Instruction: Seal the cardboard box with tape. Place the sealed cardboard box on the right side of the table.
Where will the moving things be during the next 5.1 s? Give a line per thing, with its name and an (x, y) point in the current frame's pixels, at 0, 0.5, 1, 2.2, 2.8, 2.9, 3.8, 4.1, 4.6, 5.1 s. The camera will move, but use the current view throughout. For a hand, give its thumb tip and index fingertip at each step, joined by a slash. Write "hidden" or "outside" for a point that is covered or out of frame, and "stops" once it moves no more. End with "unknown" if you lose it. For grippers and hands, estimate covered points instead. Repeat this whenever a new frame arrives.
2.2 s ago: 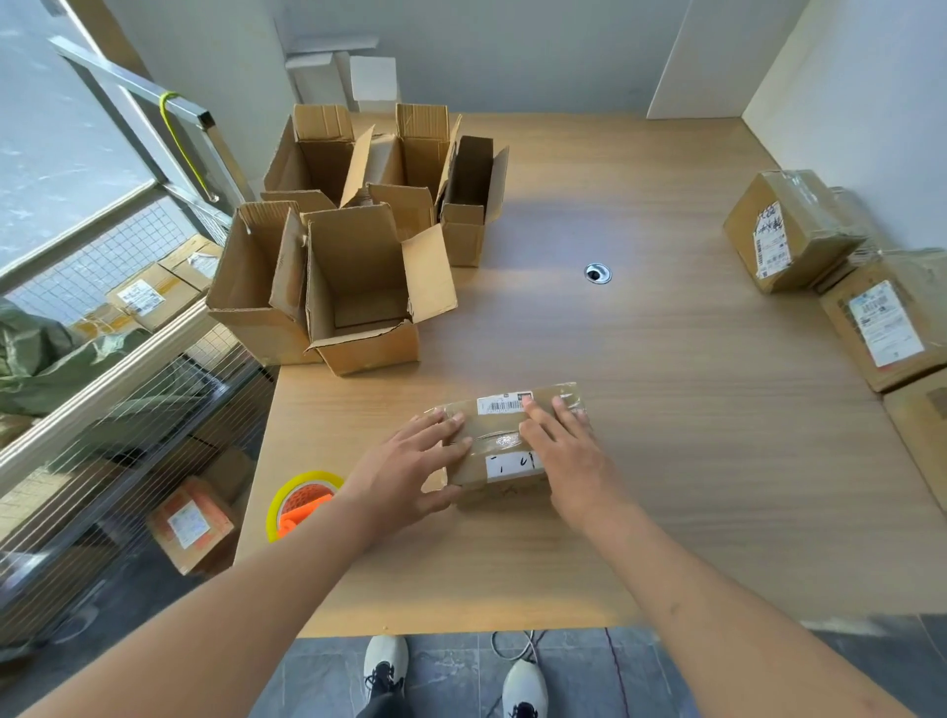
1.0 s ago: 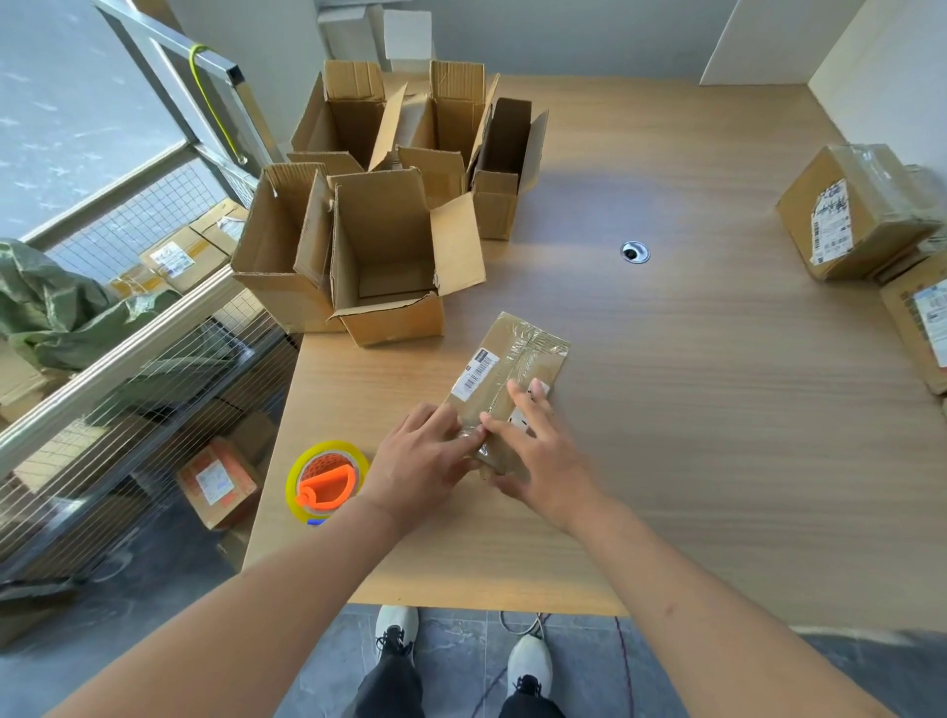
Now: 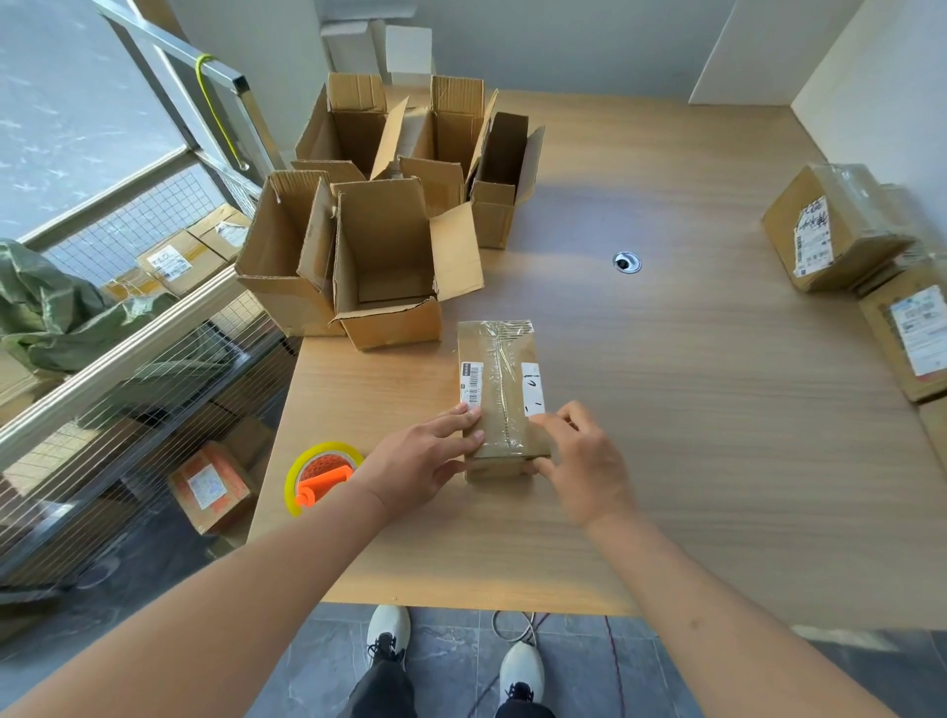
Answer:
taped cardboard box with flower drawing: (500, 392) (501, 393) (505, 386) (523, 390) (676, 374) (725, 382) outside (937, 350) (869, 330) (834, 330)
left hand: (458, 461)/(481, 432) (458, 461)/(481, 436) (427, 454)/(478, 416) (424, 390)/(436, 339) (588, 364)/(596, 302) (661, 382)/(669, 300) outside outside (929, 283)/(900, 256) (886, 295)/(860, 274)
right hand: (532, 475)/(532, 424) (548, 472)/(538, 417) (461, 462)/(516, 397) (458, 420)/(501, 361) (629, 427)/(736, 335) (702, 455)/(821, 351) outside outside outside (905, 334)/(923, 299)

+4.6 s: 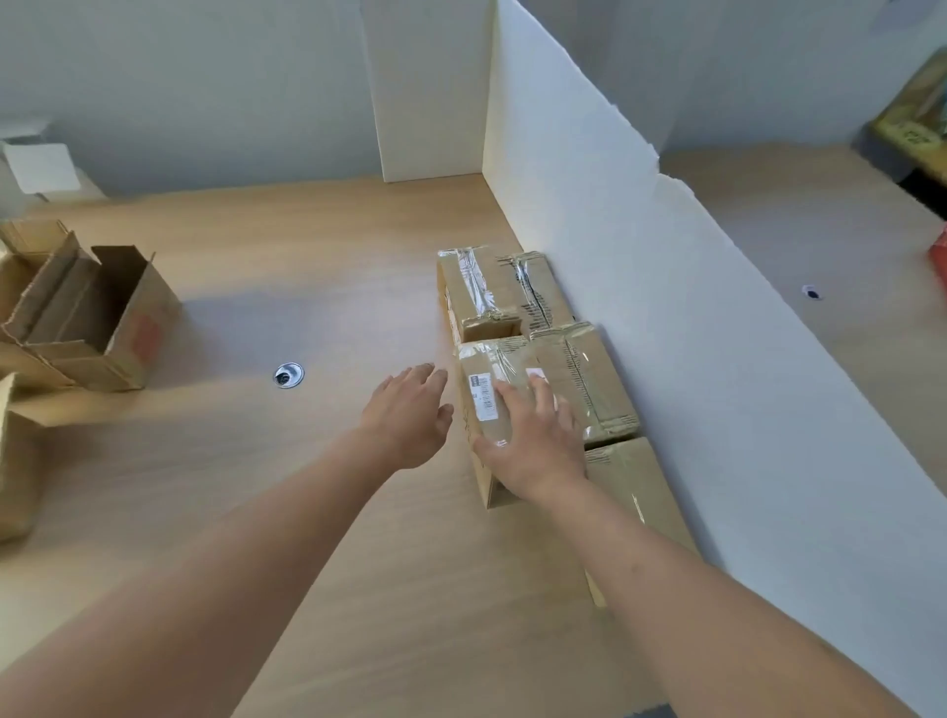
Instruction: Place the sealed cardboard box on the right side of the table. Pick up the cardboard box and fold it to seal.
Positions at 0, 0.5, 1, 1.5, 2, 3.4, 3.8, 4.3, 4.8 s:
cardboard box with red print and white labels: (18, 466) (18, 466) (18, 466) (18, 466) (18, 466) (18, 466) (1, 450) (42, 507) (104, 566)
left hand: (447, 403)/(438, 370) (456, 400)/(446, 376) (457, 407)/(450, 380) (440, 399)/(432, 351) (260, 465)/(238, 373) outside outside outside outside
right hand: (475, 434)/(498, 381) (485, 433)/(506, 389) (493, 408)/(507, 379) (484, 387)/(506, 365) (371, 434)/(404, 386) outside outside outside outside

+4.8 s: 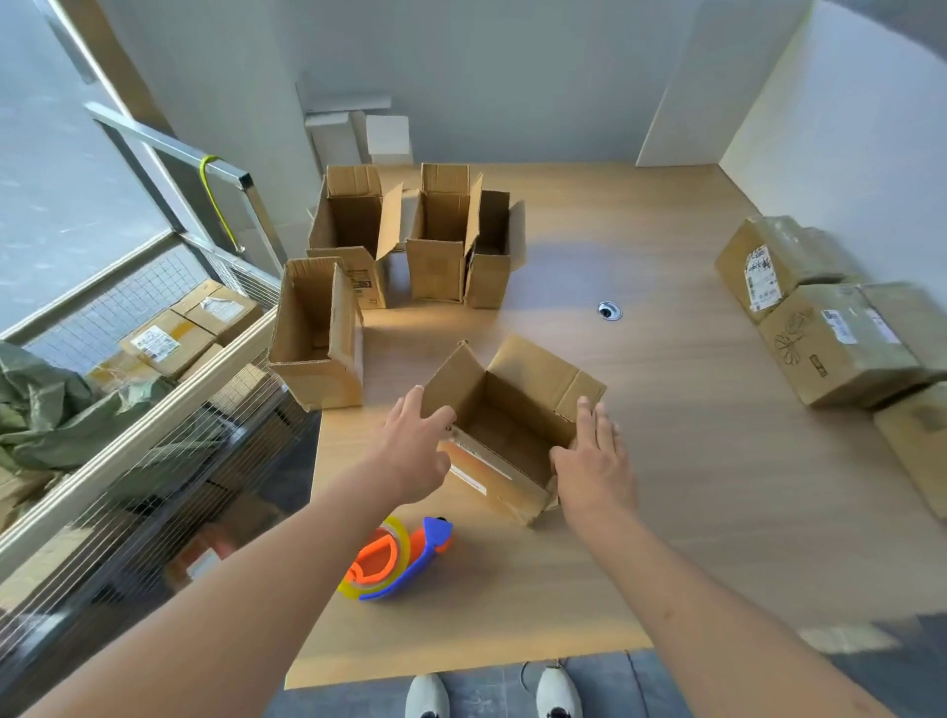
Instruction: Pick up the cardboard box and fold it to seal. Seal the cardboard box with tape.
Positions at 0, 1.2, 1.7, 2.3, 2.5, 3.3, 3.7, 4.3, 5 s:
cardboard box with red print and white labels: (506, 434) (536, 448) (526, 450) (506, 473) (505, 475) (503, 484) (502, 496) stops
blue and orange tape dispenser with yellow roll: (392, 558) (392, 558) (392, 558) (392, 558) (397, 541) (418, 478) (486, 476) (485, 475) (484, 485)
left hand: (445, 455)/(453, 420) (529, 473)/(508, 433) (529, 475)/(472, 419) (467, 476)/(447, 448) (433, 533)/(398, 492) (429, 515)/(418, 436) (468, 510)/(513, 452) (470, 515)/(523, 455) (471, 533)/(515, 465)
right hand: (563, 473)/(562, 479) (564, 440)/(571, 433) (559, 464)/(592, 363) (555, 480)/(536, 434) (556, 484)/(537, 435) (541, 480)/(528, 449) (551, 491)/(537, 455) (543, 474)/(528, 463) (544, 471)/(540, 478)

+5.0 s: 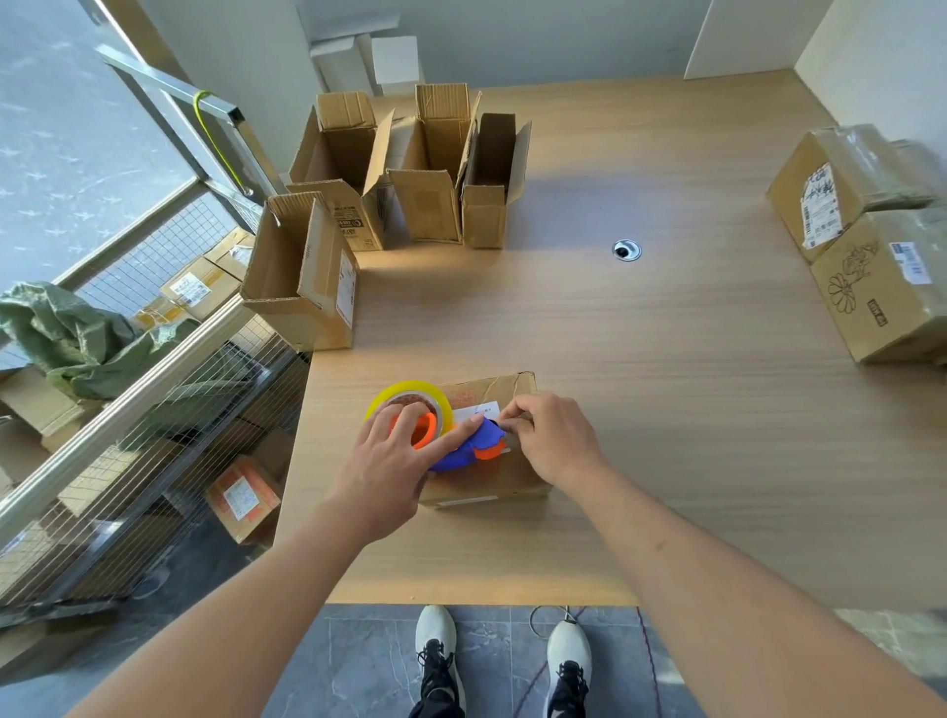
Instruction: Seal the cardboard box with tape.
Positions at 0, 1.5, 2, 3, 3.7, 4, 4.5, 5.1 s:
cardboard box with red print and white labels: (481, 443) (481, 443) (484, 441) (474, 447) (468, 442) (473, 442) (470, 438) (465, 431)
blue and orange tape dispenser with yellow roll: (434, 428) (449, 424) (440, 422) (423, 426) (319, 456) (300, 464) (269, 483) (250, 507)
left hand: (426, 476)/(468, 409) (424, 480)/(474, 412) (429, 479)/(475, 410) (437, 429)/(470, 390) (342, 457)/(384, 439) (325, 465)/(362, 449) (339, 466)/(366, 448) (315, 482)/(341, 467)
right hand: (507, 418)/(503, 425) (543, 423)/(557, 418) (557, 417)/(550, 436) (525, 395)/(527, 398) (522, 394)/(529, 414) (523, 395)/(532, 409) (408, 433)/(482, 405) (402, 438)/(475, 394)

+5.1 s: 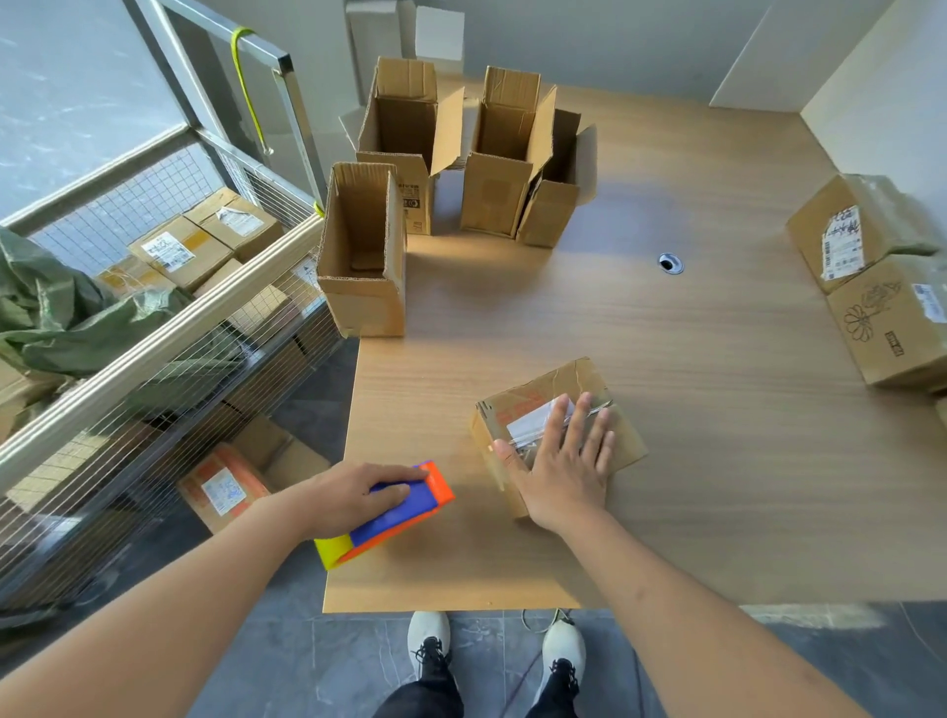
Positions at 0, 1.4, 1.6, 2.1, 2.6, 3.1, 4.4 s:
blue and orange tape dispenser with yellow roll: (385, 514) (551, 516) (582, 537) (538, 569) (516, 550) (522, 547) (459, 563)
left hand: (409, 483)/(431, 467) (532, 527)/(587, 456) (567, 537)/(614, 465) (531, 553)/(569, 495) (510, 532)/(542, 485) (519, 531)/(552, 482) (476, 528)/(484, 494)
right hand: (502, 439)/(571, 397) (590, 462)/(591, 463) (609, 461)/(616, 475) (676, 448)/(680, 461) (645, 447)/(647, 460) (581, 468)/(575, 415) (539, 519)/(559, 421)

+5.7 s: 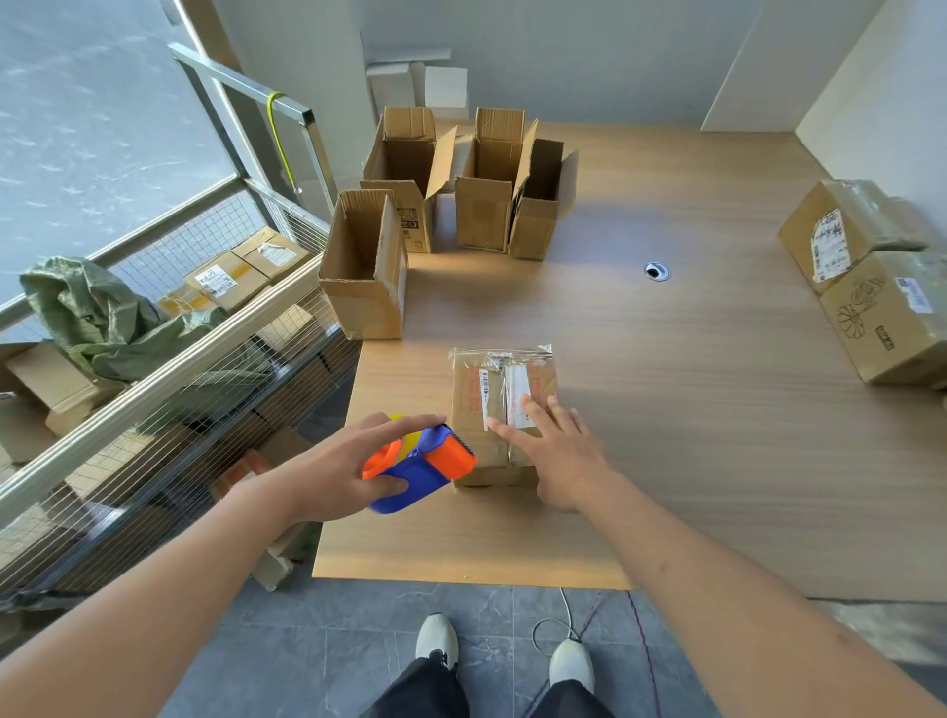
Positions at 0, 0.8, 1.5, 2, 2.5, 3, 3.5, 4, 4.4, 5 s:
cardboard box with red print and white labels: (503, 415) (507, 413) (507, 413) (507, 413) (507, 413) (520, 396) stops
blue and orange tape dispenser with yellow roll: (414, 463) (446, 477) (473, 504) (392, 487) (397, 473) (426, 469) (411, 464) (405, 467) (400, 479) (398, 448)
left hand: (404, 479)/(438, 413) (429, 493)/(476, 427) (471, 493)/(503, 441) (396, 467)/(434, 436) (400, 452)/(441, 429) (426, 454)/(463, 425) (413, 447)/(451, 422) (409, 448)/(442, 426) (419, 452)/(446, 441) (429, 465)/(428, 410)
right hand: (554, 471)/(494, 413) (497, 432)/(486, 443) (523, 456)/(518, 455) (577, 451)/(576, 450) (571, 449)/(565, 451) (510, 436)/(525, 394) (504, 435)/(524, 384) (503, 436)/(524, 383) (501, 436)/(522, 384) (470, 448)/(521, 392)

